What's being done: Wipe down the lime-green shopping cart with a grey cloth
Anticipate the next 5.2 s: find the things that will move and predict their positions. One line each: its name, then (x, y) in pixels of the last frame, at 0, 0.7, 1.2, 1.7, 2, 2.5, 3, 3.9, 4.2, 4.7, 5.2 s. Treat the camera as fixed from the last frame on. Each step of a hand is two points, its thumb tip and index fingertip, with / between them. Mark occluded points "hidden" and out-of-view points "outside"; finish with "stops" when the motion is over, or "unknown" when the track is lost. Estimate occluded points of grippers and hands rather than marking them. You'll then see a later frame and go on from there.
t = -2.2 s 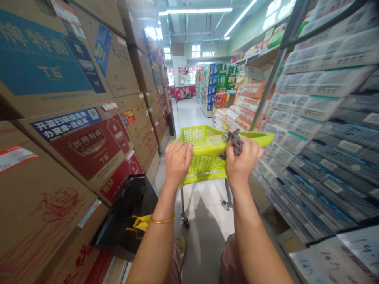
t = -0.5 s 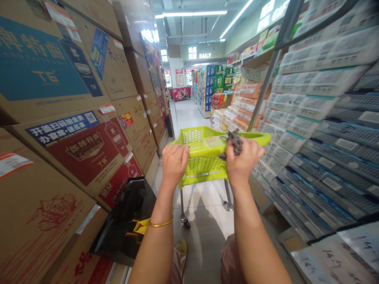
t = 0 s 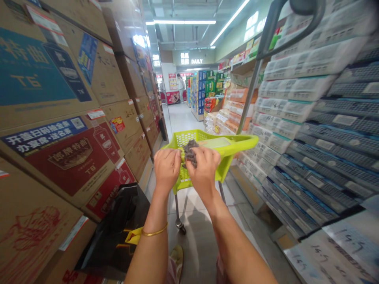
grey scrubbing cloth: (191, 152) (217, 145) (195, 146) (226, 143) (194, 146) (222, 145) (194, 148) (194, 148) (199, 148) (206, 147) (210, 146)
left hand: (178, 153)/(180, 155) (172, 151)/(175, 156) (190, 145)/(188, 153) (187, 145)/(185, 153) (185, 145)/(185, 154) (184, 145)/(183, 154) (185, 145)/(185, 153) (186, 145)/(186, 153) (184, 145)/(184, 153) (186, 145)/(186, 152) (183, 146)/(182, 155)
right hand: (190, 159)/(190, 150) (215, 146)/(217, 142) (192, 150)/(192, 145) (224, 143)/(223, 144) (192, 150)/(193, 146) (219, 144)/(219, 144) (191, 151)/(193, 146) (193, 150)/(195, 146) (198, 149)/(200, 145) (203, 148)/(204, 145) (209, 147)/(211, 143)

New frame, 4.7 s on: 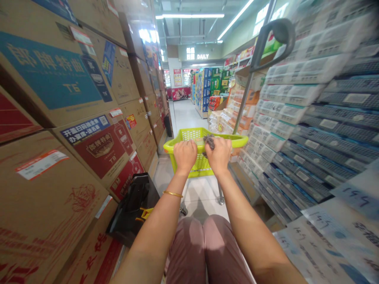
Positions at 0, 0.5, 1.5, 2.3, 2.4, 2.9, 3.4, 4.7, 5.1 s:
lime-green shopping cart: (201, 155) (201, 156) (199, 158) (197, 159) (197, 158) (196, 158) (195, 159) stops
grey scrubbing cloth: (209, 143) (213, 142) (217, 147) (217, 147) (222, 147) (213, 147) (232, 146) (212, 149) (228, 145)
left hand: (193, 141)/(192, 147) (191, 141)/(190, 149) (209, 144)/(209, 143) (206, 144)/(206, 145) stops
right hand: (207, 144)/(208, 141) (212, 143)/(213, 140) (216, 152)/(218, 147) (216, 149)/(217, 147) (222, 148)/(224, 148) (213, 149)/(215, 146) (231, 145)/(233, 147) (211, 151)/(212, 147) (225, 145)/(228, 147)

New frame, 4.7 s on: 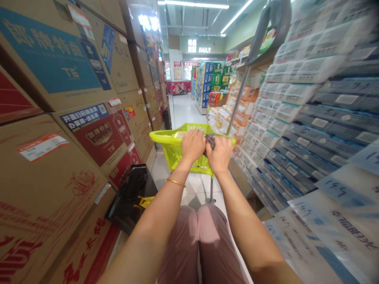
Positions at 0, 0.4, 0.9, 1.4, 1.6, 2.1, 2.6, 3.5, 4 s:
grey scrubbing cloth: (210, 141) (225, 138) (217, 141) (217, 144) (229, 139) (210, 144) (223, 140) (226, 140) (212, 144)
left hand: (203, 136)/(203, 136) (204, 137)/(204, 136) (194, 136)/(196, 135) (209, 139)/(204, 144) stops
right hand: (209, 143)/(210, 139) (223, 138)/(225, 140) (214, 141)/(217, 144) (215, 143)/(217, 146) (225, 139)/(225, 144) (207, 146)/(208, 144) (222, 138)/(222, 143) (225, 139)/(224, 143) (210, 144)/(211, 144)

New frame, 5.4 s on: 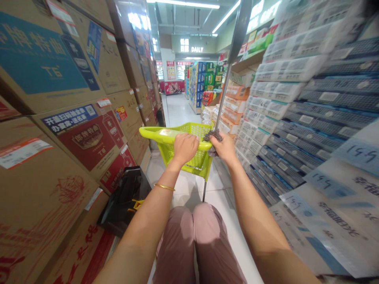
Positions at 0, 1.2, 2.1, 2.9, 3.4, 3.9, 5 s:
lime-green shopping cart: (187, 151) (202, 150) (203, 152) (200, 152) stops
grey scrubbing cloth: (214, 139) (197, 143) (197, 145) (195, 146) (191, 144) (200, 146) (189, 144)
left hand: (198, 138)/(195, 144) (191, 140)/(191, 148) (189, 140)/(190, 147) (186, 141)/(187, 148) (186, 140)/(187, 148) (185, 138)/(183, 148) (184, 138)/(184, 147)
right hand: (210, 137)/(211, 142) (195, 141)/(196, 145) (197, 145)/(196, 147) (196, 146)/(196, 145) (190, 146)/(191, 143) (198, 148)/(200, 143) (188, 148)/(188, 143)

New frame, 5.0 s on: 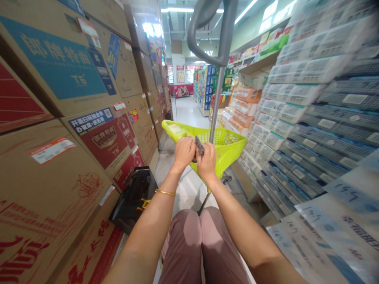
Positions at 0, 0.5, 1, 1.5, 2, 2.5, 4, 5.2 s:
lime-green shopping cart: (208, 152) (209, 151) (214, 153) (221, 157) (227, 158) stops
grey scrubbing cloth: (199, 147) (202, 149) (190, 148) (194, 153) (202, 152) (204, 156) (201, 149) (203, 90)
left hand: (194, 141)/(193, 149) (190, 141)/(185, 149) (180, 140)/(176, 147) (192, 141)/(190, 149) (205, 150)/(196, 151) (204, 150)/(195, 151) (194, 145)/(192, 150) (199, 127)/(203, 136)
right hand: (197, 150)/(198, 145) (202, 154)/(202, 147) (192, 155)/(190, 147) (197, 155)/(194, 149) (198, 159)/(205, 143) (229, 139)/(232, 143) (204, 154)/(202, 147) (205, 89)/(212, 74)

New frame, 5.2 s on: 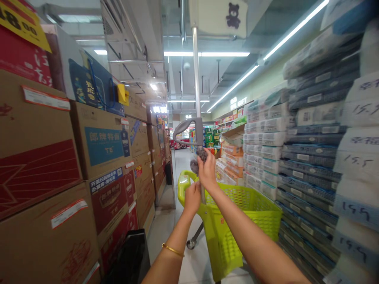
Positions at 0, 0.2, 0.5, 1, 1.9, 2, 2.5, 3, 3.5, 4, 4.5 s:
lime-green shopping cart: (228, 213) (228, 212) (227, 213) (227, 212) (228, 211) (228, 210) (224, 207) (223, 205) (222, 204) (221, 203) (218, 204)
grey scrubbing cloth: (199, 159) (196, 158) (198, 177) (199, 153) (201, 188) (200, 185) (203, 201) (203, 198) (205, 215) (202, 211) (196, 204)
left hand: (199, 182)/(203, 190) (199, 185)/(202, 190) (197, 187)/(202, 192) (198, 178)/(201, 187) (196, 198)/(197, 202) (196, 199)/(198, 202) (198, 198)/(199, 192) (199, 197)/(199, 199) (200, 197)/(200, 196) (197, 198)/(198, 196) (192, 198)/(193, 195)
right hand: (200, 158)/(203, 149) (199, 157)/(201, 146) (202, 177)/(202, 167) (197, 146)/(198, 143) (199, 180)/(200, 177) (199, 178)/(202, 173) (204, 202)/(201, 195) (205, 200)/(203, 195) (207, 218)/(203, 215) (205, 212)/(201, 208) (199, 206)/(195, 201)

